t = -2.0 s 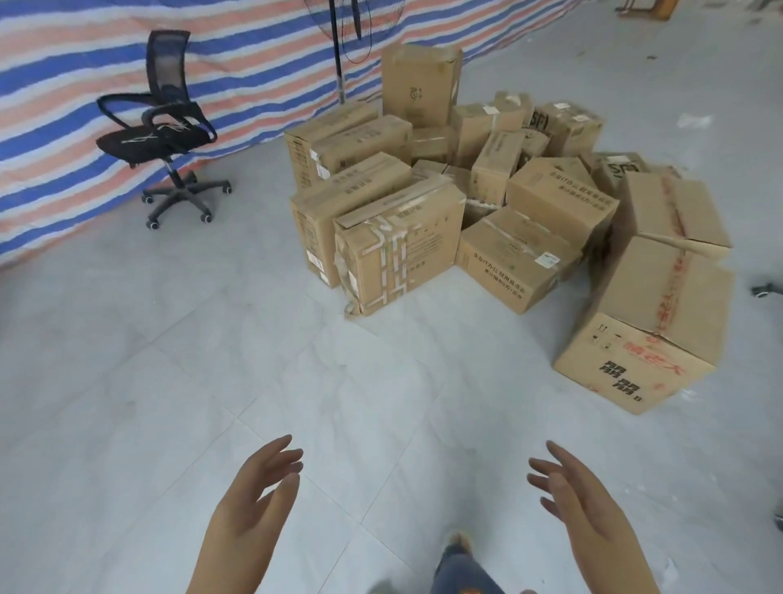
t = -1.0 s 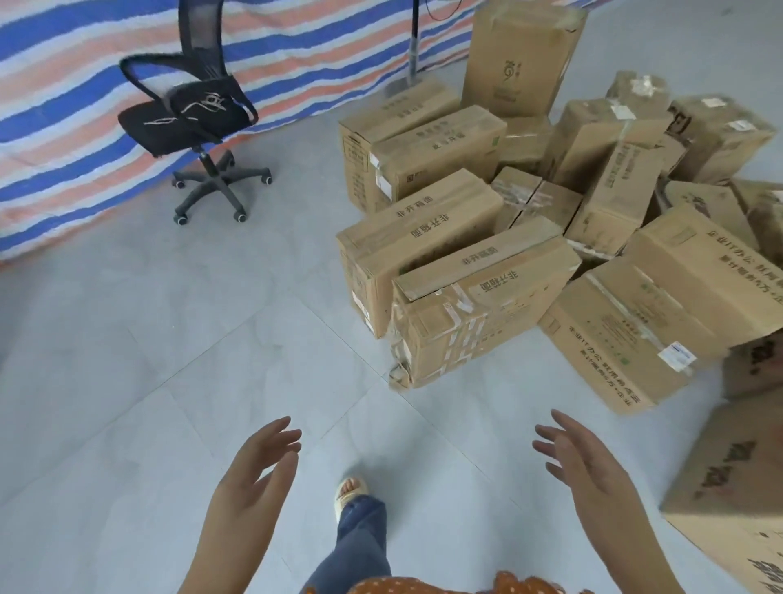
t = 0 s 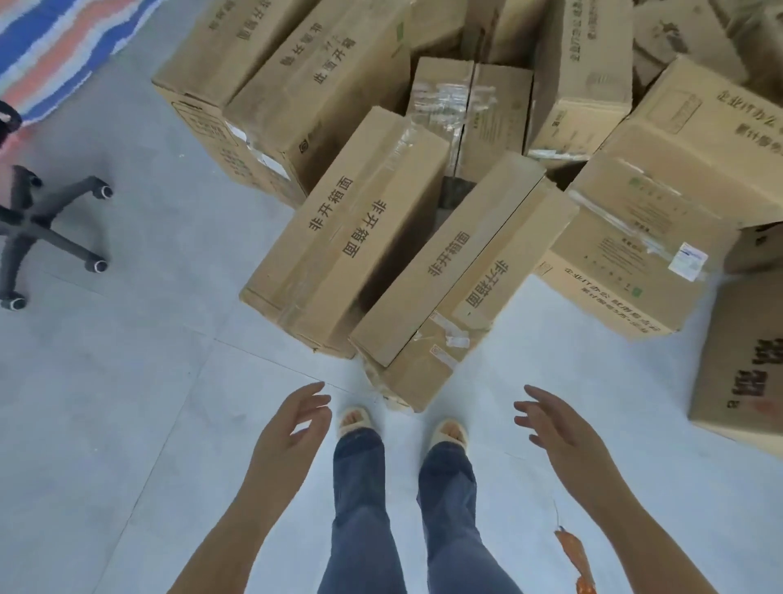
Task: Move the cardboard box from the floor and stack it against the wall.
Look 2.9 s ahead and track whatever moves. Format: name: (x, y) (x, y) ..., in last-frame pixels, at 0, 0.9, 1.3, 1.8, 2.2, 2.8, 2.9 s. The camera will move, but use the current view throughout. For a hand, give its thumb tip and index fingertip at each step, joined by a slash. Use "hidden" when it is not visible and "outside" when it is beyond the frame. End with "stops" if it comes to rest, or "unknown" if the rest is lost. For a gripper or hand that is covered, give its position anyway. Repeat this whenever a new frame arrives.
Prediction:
cardboard box with loose torn tape: (462, 280) (473, 284) (474, 279) (529, 296) (542, 312) outside outside
left hand: (327, 408)/(329, 384) (389, 320)/(386, 307) (407, 300)/(400, 297) (506, 424)/(493, 405) outside unknown
right hand: (530, 408)/(519, 390) (446, 364)/(454, 363) (513, 345)/(523, 322) (693, 466)/(707, 429) outside unknown

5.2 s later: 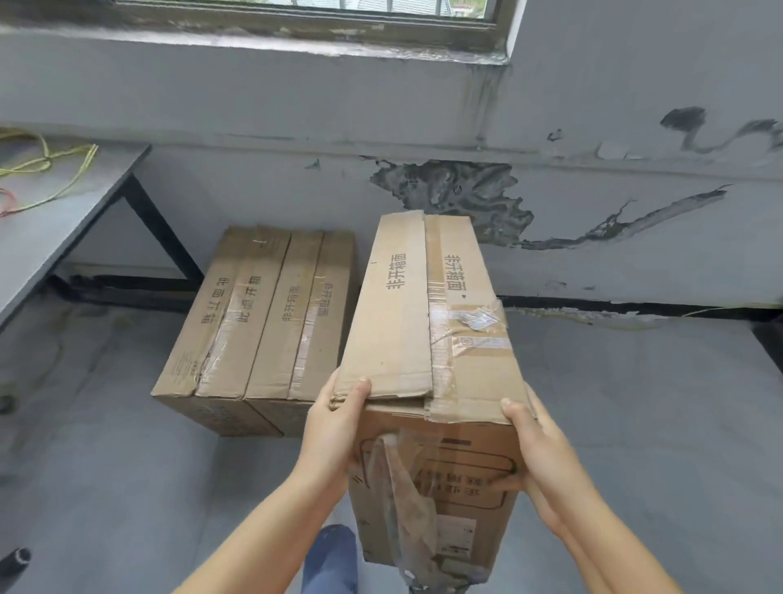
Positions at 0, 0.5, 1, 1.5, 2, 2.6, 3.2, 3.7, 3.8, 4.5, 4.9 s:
cardboard box with loose torn tape: (428, 374) (400, 351) (387, 340) (388, 323) (381, 329) (381, 329) (381, 329) (381, 329) (381, 329) hidden hidden
left hand: (364, 378)/(361, 359) (365, 364)/(353, 358) (350, 402)/(346, 412) (338, 398)/(336, 405) (318, 353)/(319, 350) (297, 399)/(304, 369) (274, 377)/(299, 357) outside outside unknown
right hand: (505, 402)/(494, 374) (442, 387)/(439, 368) (420, 396)/(419, 380) (416, 385)/(410, 374) (438, 346)/(436, 331) (517, 390)/(513, 350) outside/(543, 576) outside unknown

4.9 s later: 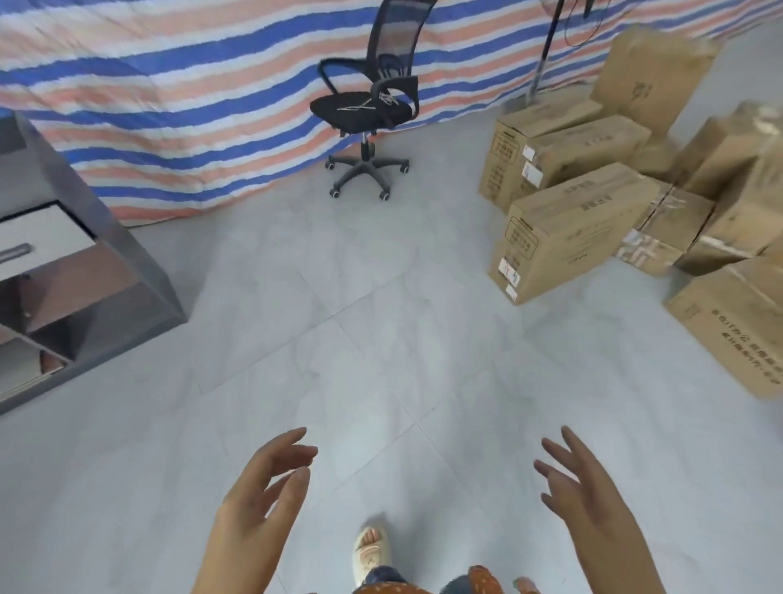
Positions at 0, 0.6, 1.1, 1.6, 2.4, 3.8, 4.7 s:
cardboard box with clear-taped seam: (575, 230) (575, 230) (575, 230) (575, 230) (563, 234) (611, 9) (231, 311)
left hand: (301, 476)/(313, 440) (444, 203)/(456, 181) (494, 135)/(505, 121) (528, 129)/(537, 123) (536, 197)/(532, 202) (567, 38)/(565, 39) (255, 378)/(252, 377)
right hand: (549, 477)/(556, 430) (609, 205)/(613, 196) (614, 158)/(622, 156) (587, 170)/(597, 169) (566, 220)/(570, 229) (664, 33)/(667, 26) (314, 259)/(289, 252)

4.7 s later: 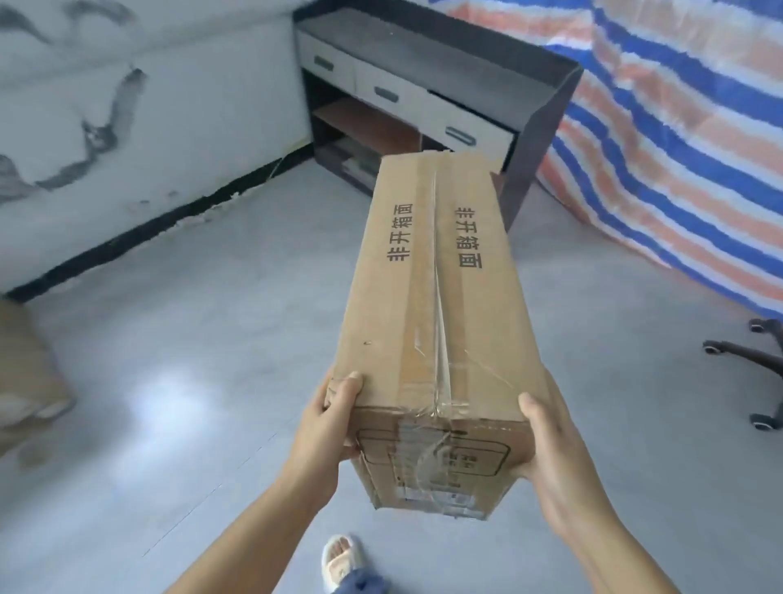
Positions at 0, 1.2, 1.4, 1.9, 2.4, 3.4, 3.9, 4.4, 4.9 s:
cardboard box with clear-taped seam: (437, 318) (20, 195) outside outside (1, 280) outside stops
left hand: (358, 374)/(364, 368) outside outside outside outside outside outside outside outside
right hand: (522, 393)/(524, 355) (60, 162)/(45, 152) outside outside (58, 295)/(65, 288) outside outside outside outside/(23, 499)

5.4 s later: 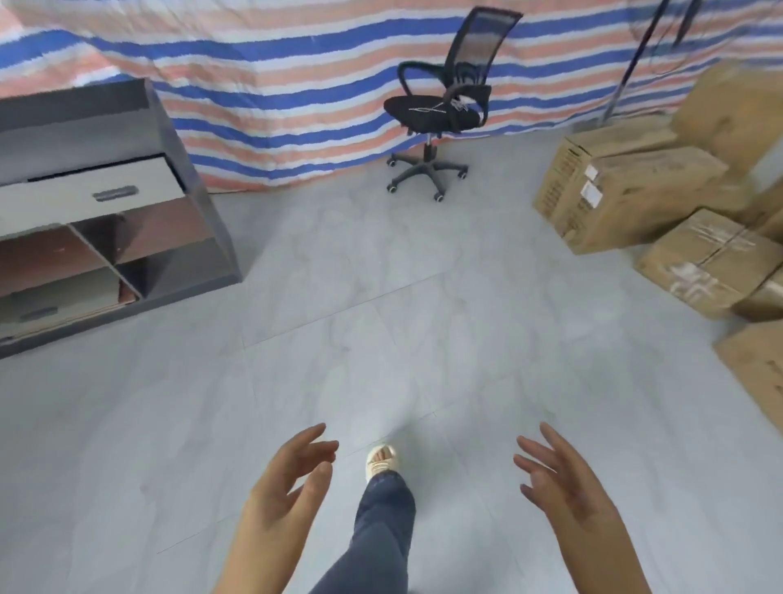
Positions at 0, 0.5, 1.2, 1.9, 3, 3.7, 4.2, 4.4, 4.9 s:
cardboard box with white labels and handwriting: (642, 196) (642, 196) (642, 196) (642, 196) (642, 196) (646, 202) (656, 186) (672, 170) (738, 63)
left hand: (324, 471)/(333, 436) (450, 222)/(466, 197) (577, 137)/(589, 121) (588, 64)/(595, 56) (611, 127)/(610, 128) (606, 171)/(608, 172) (632, 141)/(627, 146) (646, 124)/(640, 128) (685, 30)/(680, 38)
right hand: (531, 478)/(533, 432) (601, 281)/(615, 254) (702, 158)/(709, 145) (674, 82)/(679, 84) (661, 138)/(663, 144) (637, 189)/(641, 195) (666, 157)/(667, 167) (687, 136)/(686, 144) (745, 31)/(749, 36)

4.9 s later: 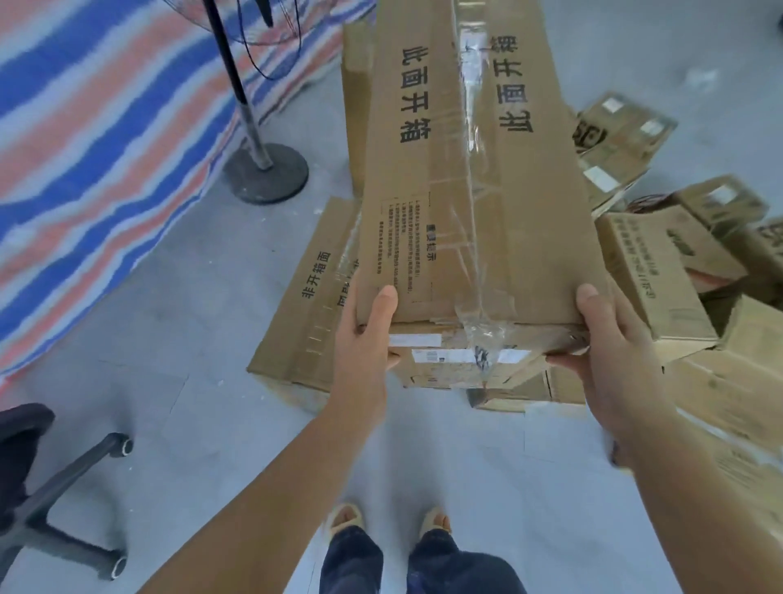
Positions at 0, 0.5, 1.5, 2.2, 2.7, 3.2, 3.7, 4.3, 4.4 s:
cardboard box with white labels and handwriting: (471, 171) (345, 205) hidden hidden hidden hidden hidden hidden hidden
left hand: (393, 291)/(377, 268) outside/(365, 556) unknown
right hand: (584, 290)/(572, 261) (654, 348)/(602, 303) unknown

